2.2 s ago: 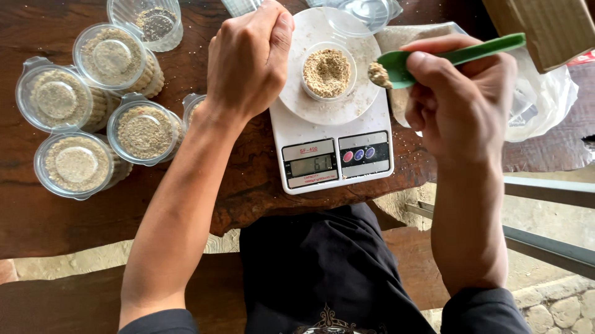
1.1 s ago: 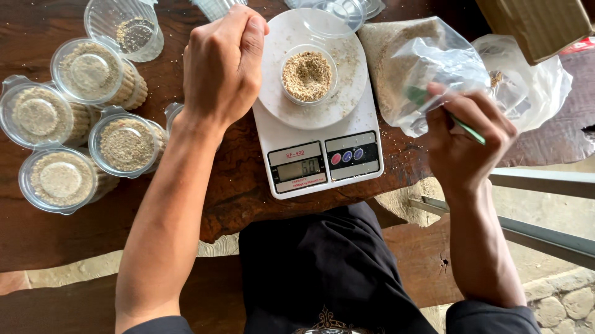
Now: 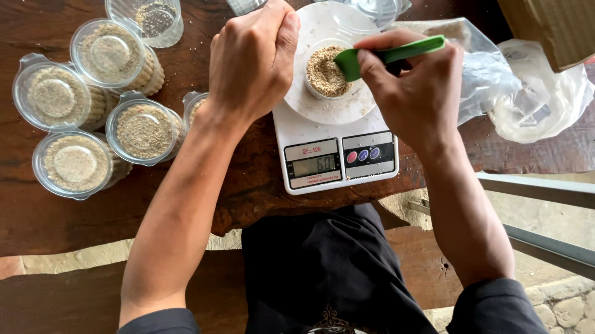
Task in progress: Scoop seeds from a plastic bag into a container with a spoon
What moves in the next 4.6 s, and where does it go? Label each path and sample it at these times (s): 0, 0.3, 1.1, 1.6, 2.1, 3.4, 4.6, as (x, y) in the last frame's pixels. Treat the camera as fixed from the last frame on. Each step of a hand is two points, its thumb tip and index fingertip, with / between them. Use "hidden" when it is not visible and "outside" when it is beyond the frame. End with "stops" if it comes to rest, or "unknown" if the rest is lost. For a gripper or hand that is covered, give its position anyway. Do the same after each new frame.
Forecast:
green plastic spoon: (389, 55) (411, 45) (575, 116) (474, 111) (452, 103) (428, 113) (428, 113)
left hand: (290, 14)/(289, 36) (289, 15)/(289, 34) (288, 7)/(295, 21) (287, 11)/(299, 6) (382, 41)/outside (325, 90)/(331, 85) (337, 108)/(341, 88)
right hand: (362, 51)/(357, 46) (377, 40)/(372, 43) (547, 107)/(542, 106) (463, 95)/(461, 82) (453, 89)/(447, 79) (468, 156)/(475, 133) (355, 59)/(362, 63)

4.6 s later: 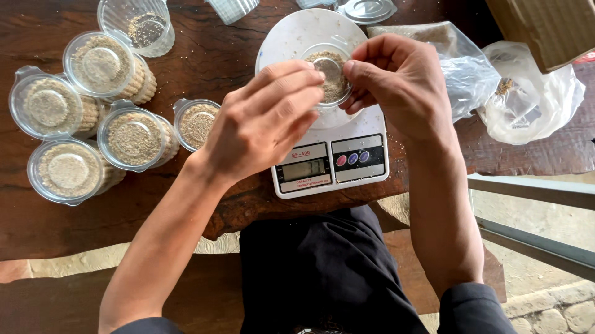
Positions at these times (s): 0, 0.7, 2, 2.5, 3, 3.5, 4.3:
clear lidded cup full of seeds: (324, 77) (314, 75) (303, 61) (272, 66) (207, 89) (185, 99) (201, 120)
left hand: (322, 113)/(324, 93) (294, 53)/(321, 41) (276, 28)/(298, 28) (303, 112)/outside (224, 128)/(223, 40) (204, 142)/(201, 64) (217, 158)/(216, 91)
right hand: (341, 65)/(347, 68) (332, 63)/(340, 64) (318, 45)/(297, 45) (282, 46)/(275, 49) (251, 66)/(243, 51) (335, 130)/(325, 102) (493, 129)/(488, 116)

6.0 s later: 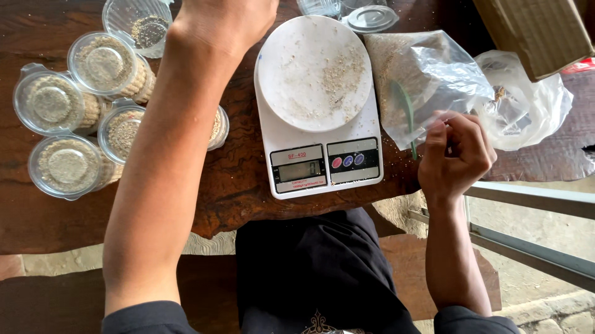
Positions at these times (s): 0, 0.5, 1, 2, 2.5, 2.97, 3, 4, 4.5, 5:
clear plastic cup with open hinged lid: hidden hidden (284, 6) (306, 12) (324, 16) (324, 42) (327, 44) (343, 55) (339, 65) (342, 64)
right hand: (441, 119)/(436, 119) (441, 120)/(436, 119) (440, 122)/(435, 121) (441, 125)/(436, 121) (459, 124)/(454, 118) (408, 97)/(454, 43) (382, 92)/(427, 26) (335, 101)/(362, 8) (325, 105)/(351, 61) (330, 100)/(359, 66)

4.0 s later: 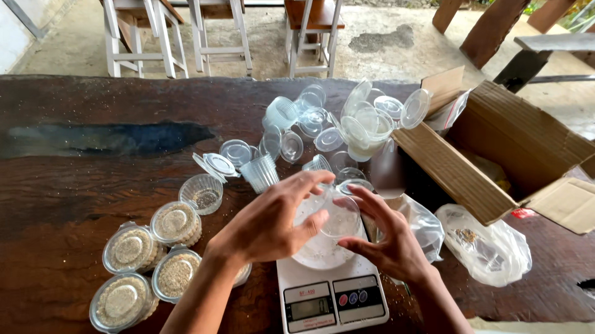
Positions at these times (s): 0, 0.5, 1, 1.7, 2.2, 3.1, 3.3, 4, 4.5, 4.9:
green plastic spoon: (396, 256) (396, 256) (396, 256) (396, 256) (396, 256) (396, 256) (396, 256) (402, 241) (407, 245) (415, 243)
clear plastic cup with open hinged lid: (338, 215) (337, 220) (339, 220) (337, 219) (333, 226) (325, 222) stops
left hand: (323, 217)/(332, 178) (301, 189)/(311, 177) (310, 209)/(327, 199) (325, 238)/(329, 191) (341, 246)/(326, 195) (326, 246)/(317, 197) (328, 247)/(318, 198) (325, 242)/(320, 201) stops
right hand: (337, 245)/(347, 189) (330, 247)/(345, 217) (334, 244)/(351, 221) (330, 248)/(350, 222) (330, 247)/(348, 222) (395, 287)/(402, 261) (408, 284)/(411, 261) (399, 247)/(407, 239) (402, 243)/(404, 245) (415, 242)/(413, 251)

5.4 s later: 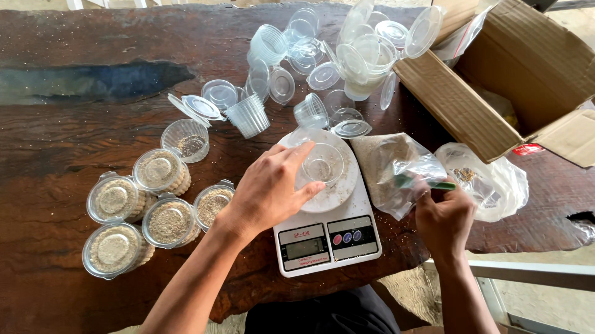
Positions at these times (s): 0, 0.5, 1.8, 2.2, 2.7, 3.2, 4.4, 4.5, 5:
green plastic spoon: (426, 184) (439, 188) (469, 205) (442, 176) (381, 143) (353, 149) (447, 214) (427, 203) (419, 186)
right hand: (421, 181)/(415, 198) (428, 186)/(425, 194) (452, 201)/(449, 200) (425, 172)/(423, 174) (366, 146)/(362, 144) (344, 147)/(343, 144) (431, 203)/(434, 198) (416, 194)/(420, 193) (399, 181)/(404, 193)

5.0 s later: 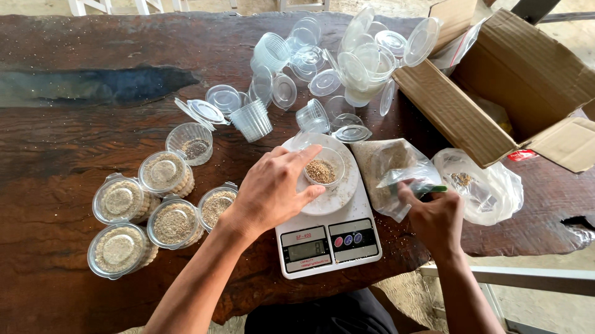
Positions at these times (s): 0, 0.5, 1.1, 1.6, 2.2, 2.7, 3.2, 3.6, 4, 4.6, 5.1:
green plastic spoon: (418, 188) (437, 194) (489, 204) (433, 151) (358, 155) (438, 166) (454, 214) (409, 192) (424, 189) (437, 196) (485, 204)
right hand: (399, 184)/(404, 196) (414, 192)/(414, 202) (466, 200)/(464, 198) (412, 151)/(407, 150) (347, 150)/(344, 148) (419, 160)/(419, 152) (440, 205)/(440, 199) (400, 186)/(401, 188) (406, 187)/(407, 200) (417, 192)/(416, 202) (463, 200)/(460, 200)

